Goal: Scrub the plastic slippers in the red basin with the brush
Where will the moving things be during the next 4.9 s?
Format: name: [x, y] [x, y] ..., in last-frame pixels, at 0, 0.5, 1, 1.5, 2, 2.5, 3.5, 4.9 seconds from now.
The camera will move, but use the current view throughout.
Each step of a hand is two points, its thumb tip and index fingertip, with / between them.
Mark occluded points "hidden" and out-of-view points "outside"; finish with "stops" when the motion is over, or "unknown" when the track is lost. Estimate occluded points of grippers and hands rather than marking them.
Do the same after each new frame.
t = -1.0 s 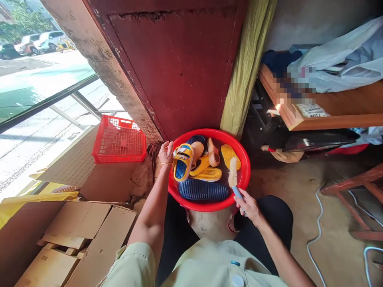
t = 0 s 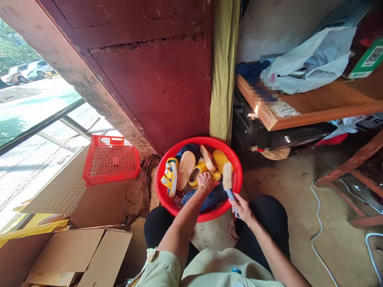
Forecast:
scrub brush with blue handle: [229, 183] [228, 183] [229, 184] [228, 182] [230, 181] [212, 179] [205, 173] hidden
yellow and blue two-strap slipper: [214, 175] [212, 174] [215, 176] [210, 176] [201, 168] [199, 174] [195, 186] [193, 179]
left hand: [218, 182]/[209, 175] [212, 175]/[210, 176] [220, 180]/[210, 176] [213, 181]/[207, 178] [200, 172]/[200, 168] unknown
right hand: [230, 200]/[228, 195] [230, 201]/[228, 196] [229, 202]/[227, 196] [229, 201]/[227, 197] [230, 201]/[228, 196] [218, 199]/[217, 185] [216, 189]/[209, 180] unknown

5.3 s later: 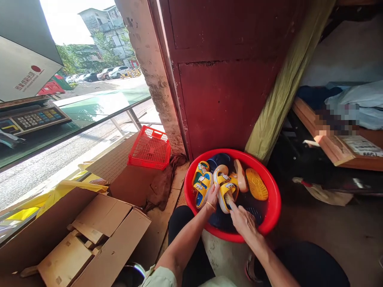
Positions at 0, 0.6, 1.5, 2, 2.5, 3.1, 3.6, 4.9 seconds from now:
scrub brush with blue handle: [231, 203] [228, 212] [229, 205] [254, 219] [263, 210] [262, 207] [261, 207] [249, 212]
yellow and blue two-strap slipper: [225, 190] [225, 187] [226, 191] [220, 185] [213, 179] [205, 172] stops
yellow clog with green decoration: [234, 184] [234, 184] [234, 184] [234, 184] [234, 184] [239, 185] hidden [232, 207]
right hand: [234, 213]/[230, 201] [234, 229]/[228, 215] [232, 213]/[227, 202] [267, 245]/[258, 231] [268, 225]/[263, 218] [267, 222]/[257, 221] [267, 222]/[258, 220] [262, 237]/[256, 224]

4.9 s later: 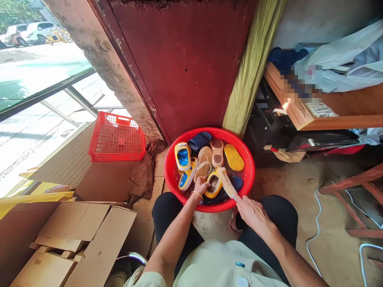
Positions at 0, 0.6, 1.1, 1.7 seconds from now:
scrub brush with blue handle: [228, 185] [220, 183] [222, 185] [220, 197]
yellow clog with green decoration: [213, 184] [211, 177] stops
left hand: [210, 185]/[207, 179] [210, 188]/[204, 170] [214, 184]/[210, 179] [208, 177]/[207, 175]
right hand: [239, 203]/[234, 194] [234, 202]/[226, 190] [230, 205]/[225, 194] [232, 223]/[225, 213]

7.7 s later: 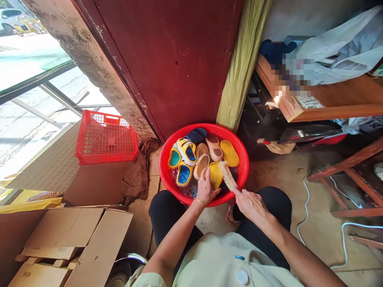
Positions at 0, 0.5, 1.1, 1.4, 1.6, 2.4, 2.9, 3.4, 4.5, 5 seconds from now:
scrub brush with blue handle: [229, 177] [228, 173] [242, 169] [243, 169] [241, 168] [241, 167] [241, 167] [241, 164] [201, 170] [204, 170]
yellow clog with green decoration: [215, 175] [218, 178] [197, 143] [204, 142] [206, 146] [205, 150] stops
yellow and teal cartoon clog: [229, 152] [229, 152] [229, 152] [229, 152] [229, 152] [229, 152] [228, 150] [210, 152] [207, 165] [204, 160]
left hand: [222, 191]/[211, 169] [217, 192]/[210, 168] [197, 155]/[187, 144] [200, 155]/[201, 143] [202, 156]/[202, 146] [226, 165]/[228, 158] [228, 168]/[231, 158] [209, 161]/[206, 159] [199, 173]/[200, 172] [195, 167]/[196, 166]
right hand: [239, 197]/[234, 190] [238, 183]/[233, 182] [245, 177]/[241, 172] [246, 177]/[241, 172] [246, 176]/[240, 172] [246, 175]/[239, 171] [246, 174]/[239, 170] [244, 174]/[239, 168] [216, 184]/[209, 175] [222, 184]/[212, 176]

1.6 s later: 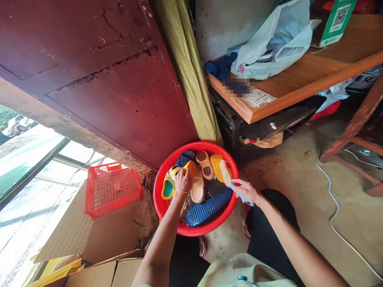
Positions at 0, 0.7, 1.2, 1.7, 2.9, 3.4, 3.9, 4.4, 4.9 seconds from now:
scrub brush with blue handle: [229, 179] [229, 177] [229, 177] [228, 174] [190, 194] [194, 193] [204, 174] [213, 186] [211, 189]
yellow and teal cartoon clog: [218, 167] [218, 167] [216, 161] [193, 173] [196, 186] [193, 182] [186, 181] [185, 191] [190, 194]
left hand: [190, 178]/[188, 168] [218, 178]/[219, 170] [222, 180]/[222, 168] [194, 183]/[194, 180] [192, 196]/[193, 194] [186, 191]/[188, 189] [179, 191]/[184, 189] [174, 188]/[178, 185] [176, 189]/[182, 189]
right hand: [234, 186]/[231, 182] [233, 185]/[231, 181] [234, 184]/[230, 180] [231, 185]/[228, 179] [206, 205]/[199, 197] [213, 202]/[203, 196] [216, 190]/[209, 180] [229, 191]/[220, 187] [226, 193]/[216, 189]

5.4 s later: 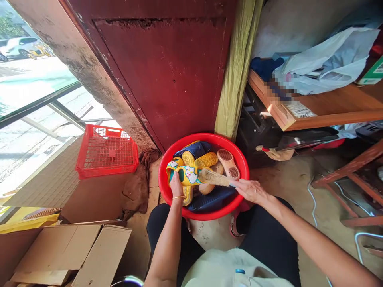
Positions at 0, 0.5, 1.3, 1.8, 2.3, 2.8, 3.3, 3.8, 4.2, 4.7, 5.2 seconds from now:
scrub brush with blue handle: [218, 179] [223, 162] [230, 156] [232, 156] [211, 173] [222, 163] [214, 175] [210, 192] [209, 184] [222, 198] [217, 164]
yellow and teal cartoon clog: [186, 175] [185, 163] stops
beige heeled sandal: [228, 164] [227, 159] [226, 156] [215, 159] [200, 176] [202, 173] [205, 173] [204, 175] [202, 176] [200, 177] [207, 172]
beige heeled sandal: [209, 183] [209, 183] [208, 177] [199, 187] [212, 179] stops
left hand: [177, 171]/[181, 171] [190, 179]/[185, 169] [205, 183]/[203, 178] [205, 180]/[205, 174] [197, 178]/[197, 172] [200, 179]/[196, 172] [207, 183]/[202, 175] unknown
right hand: [238, 189]/[229, 182] [226, 175]/[232, 162] [235, 167]/[242, 157] [226, 169]/[224, 171] [221, 189]/[216, 181] [228, 178]/[226, 172] [219, 185]/[215, 186] [219, 200]/[214, 196] [212, 192]/[207, 189] [238, 207]/[231, 201] [227, 181]/[223, 173]

